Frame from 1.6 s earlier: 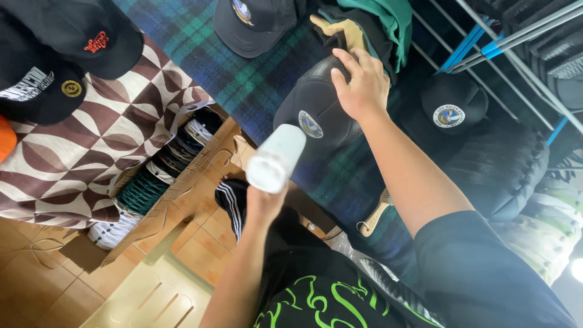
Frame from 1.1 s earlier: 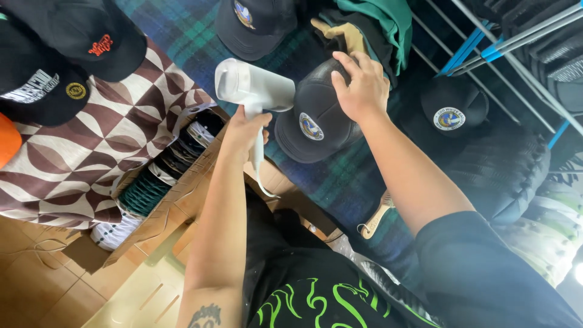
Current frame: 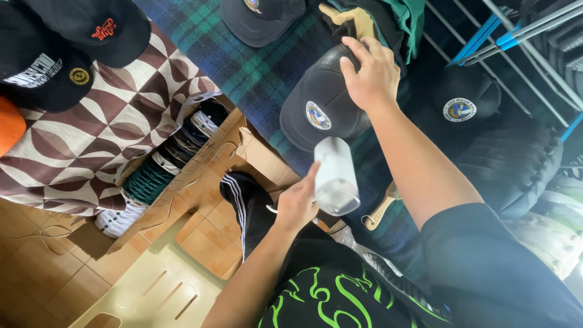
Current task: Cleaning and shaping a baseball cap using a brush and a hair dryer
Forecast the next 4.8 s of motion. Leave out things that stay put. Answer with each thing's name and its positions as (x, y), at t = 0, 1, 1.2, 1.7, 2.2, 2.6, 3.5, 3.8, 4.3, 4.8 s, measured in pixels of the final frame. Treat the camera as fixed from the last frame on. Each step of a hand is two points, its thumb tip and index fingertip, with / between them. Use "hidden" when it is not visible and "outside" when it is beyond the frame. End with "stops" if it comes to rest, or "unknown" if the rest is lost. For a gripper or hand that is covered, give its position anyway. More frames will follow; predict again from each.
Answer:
white hair dryer: (333, 178) (264, 134) (260, 99) (274, 152) (340, 191) (390, 158) stops
wooden brush: (381, 208) (381, 208) (381, 208) (381, 208) (381, 208) (399, 192) (393, 131) (297, 146) (350, 140) (362, 149)
black mesh cap with round patch: (324, 102) (325, 103) (325, 103) (326, 103) (342, 96) stops
left hand: (315, 198)/(317, 166) (276, 161)/(270, 147) (272, 130)/(266, 123) (288, 176)/(279, 167) (324, 209)/(324, 171) (373, 173)/(390, 146) (291, 110)/(294, 91) (302, 60)/(321, 36) (348, 75)/(367, 72) (354, 67)/(372, 65)
right hand: (344, 59)/(344, 41) (343, 60)/(343, 42) (343, 60)/(342, 41) (343, 60)/(343, 42) (399, 152)/(398, 137) (369, 213)/(382, 202) (381, 165)/(396, 145) (294, 171)/(300, 157) (324, 155)/(346, 150) (335, 160)/(359, 159)

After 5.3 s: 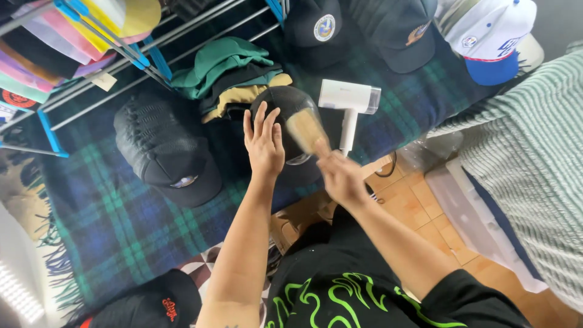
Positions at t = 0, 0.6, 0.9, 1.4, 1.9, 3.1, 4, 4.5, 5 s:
wooden brush: (310, 135) (325, 109) (307, 198) (303, 199) (289, 152) (317, 173) (268, 156) (245, 174) (299, 78)
left hand: (276, 126)/(277, 111) (273, 126)/(276, 112) (274, 125)/(277, 111) (274, 127)/(276, 110) (276, 114)/(277, 111) (284, 170)/(270, 164) (295, 176)/(283, 174) (294, 175)/(283, 174) (293, 176)/(279, 178)
right hand: (315, 161)/(310, 162) (332, 126)/(335, 107) (315, 215)/(314, 198) (311, 213)/(303, 203) (306, 168)/(296, 168) (331, 194)/(323, 181) (292, 164)/(294, 163) (247, 164)/(258, 169) (324, 84)/(313, 76)

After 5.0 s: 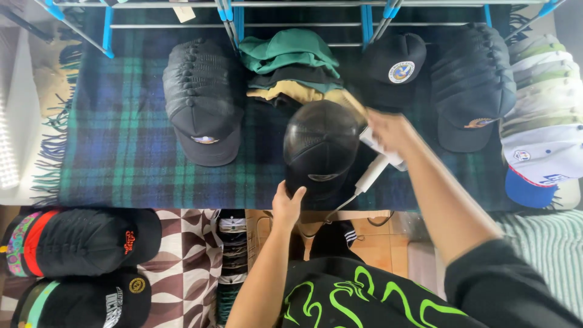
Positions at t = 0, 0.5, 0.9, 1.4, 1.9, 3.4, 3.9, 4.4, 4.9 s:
wooden brush: (355, 107) (428, 178) (419, 170) (424, 167) stops
black mesh cap with round patch: (321, 150) (322, 149) (326, 151) (392, 112) (463, 130) (326, 196) (366, 216) (465, 126) (539, 38)
left hand: (302, 189)/(287, 183) (308, 189)/(294, 184) (296, 188)/(292, 182) (341, 163)/(340, 156) (405, 170)/(402, 165) (234, 117)/(299, 152) (338, 203)/(331, 213) (416, 124)/(427, 91) (494, 47)/(486, 21)
right hand: (374, 125)/(368, 112) (436, 195)/(425, 191) (424, 183)/(422, 182) (448, 166)/(430, 150) (463, 162)/(453, 156) (391, 208)/(386, 190) (403, 206)/(410, 184) (477, 152)/(482, 136) (527, 84)/(543, 67)

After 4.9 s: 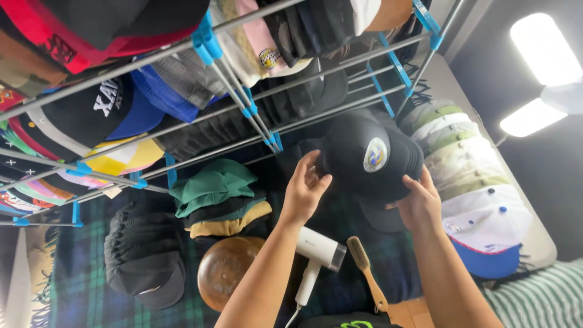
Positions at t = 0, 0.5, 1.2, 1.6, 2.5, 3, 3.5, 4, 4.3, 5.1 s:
black mesh cap with round patch: (369, 158) (356, 83) (326, 77) (329, 77) hidden hidden hidden hidden hidden hidden
black mesh cap with dark front patch: (150, 278) (150, 278) (150, 278) (150, 278) (150, 278) (172, 266) (181, 263) (155, 279) (166, 260) (234, 290)
round wooden cap mold: (230, 272) (230, 272) (230, 272) (230, 272) (225, 277) (204, 283) (197, 283) (204, 282) (206, 291) (199, 293)
left hand: (332, 177)/(320, 153) (335, 118)/(322, 98) (319, 112)/(304, 90) (302, 174)/(292, 153) (199, 281)/(196, 274) (160, 294)/(146, 292) (169, 287)/(153, 287) (128, 315)/(133, 311) (141, 308)/(141, 307) outside/(201, 312)
right hand: (403, 178)/(412, 157) (380, 88)/(391, 71) (349, 77)/(351, 65) (347, 109)/(346, 100) (215, 273)/(204, 263) (196, 270)/(190, 269) (193, 272)/(185, 272) (204, 271)/(197, 271) (200, 274)/(198, 275) (267, 291)/(266, 265)

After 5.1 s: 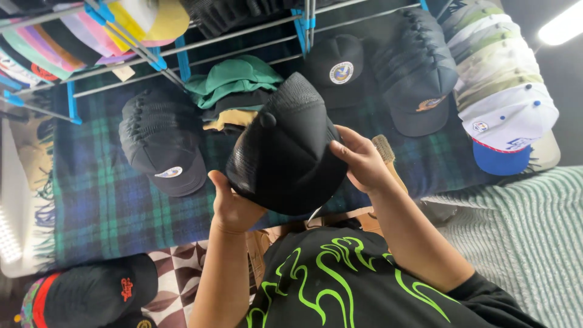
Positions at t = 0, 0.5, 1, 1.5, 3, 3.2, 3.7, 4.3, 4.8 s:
black mesh cap with dark front patch: (287, 150) (293, 173) (275, 162) (278, 166) (276, 162) (278, 162) (277, 167) (269, 160) (273, 167)
left hand: (204, 169)/(267, 154) (275, 141)/(282, 138) (248, 126)/(246, 119) (261, 122)/(263, 122) (264, 195)/(235, 175) (271, 199)/(250, 187) (253, 199)/(241, 182) (237, 139)/(240, 129) (258, 127)/(257, 123)
right hand: (328, 143)/(323, 124) (327, 156)/(328, 135) (310, 174)/(309, 161) (314, 187)/(314, 172) (294, 203)/(302, 197) (298, 186)/(308, 175) (319, 180)/(317, 164) (281, 130)/(286, 122) (266, 128)/(273, 120)

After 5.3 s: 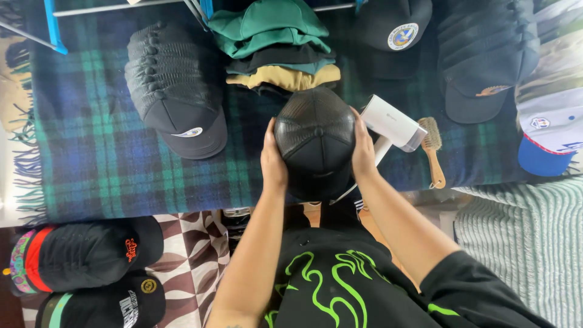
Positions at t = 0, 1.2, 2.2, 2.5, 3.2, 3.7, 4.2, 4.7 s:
wooden brush: (432, 150) (430, 141) (339, 135) (309, 85) (291, 83) (272, 189) (271, 124) (370, 150)
black mesh cap with dark front patch: (315, 141) (314, 143) (318, 141) (315, 147) (329, 139) (330, 146) (323, 143) (318, 140)
left hand: (268, 134)/(274, 118) (285, 185)/(267, 171) (334, 161)/(281, 138) (331, 166)/(277, 143) (304, 189)/(289, 177) (297, 192)/(290, 186) (295, 191)/(288, 187) (300, 192)/(292, 187)
right hand: (361, 122)/(348, 107) (420, 161)/(425, 152) (366, 163)/(354, 145) (334, 115)/(339, 112) (317, 97)/(304, 89) (274, 177)/(271, 188) (281, 115)/(274, 113) (379, 175)/(373, 165)

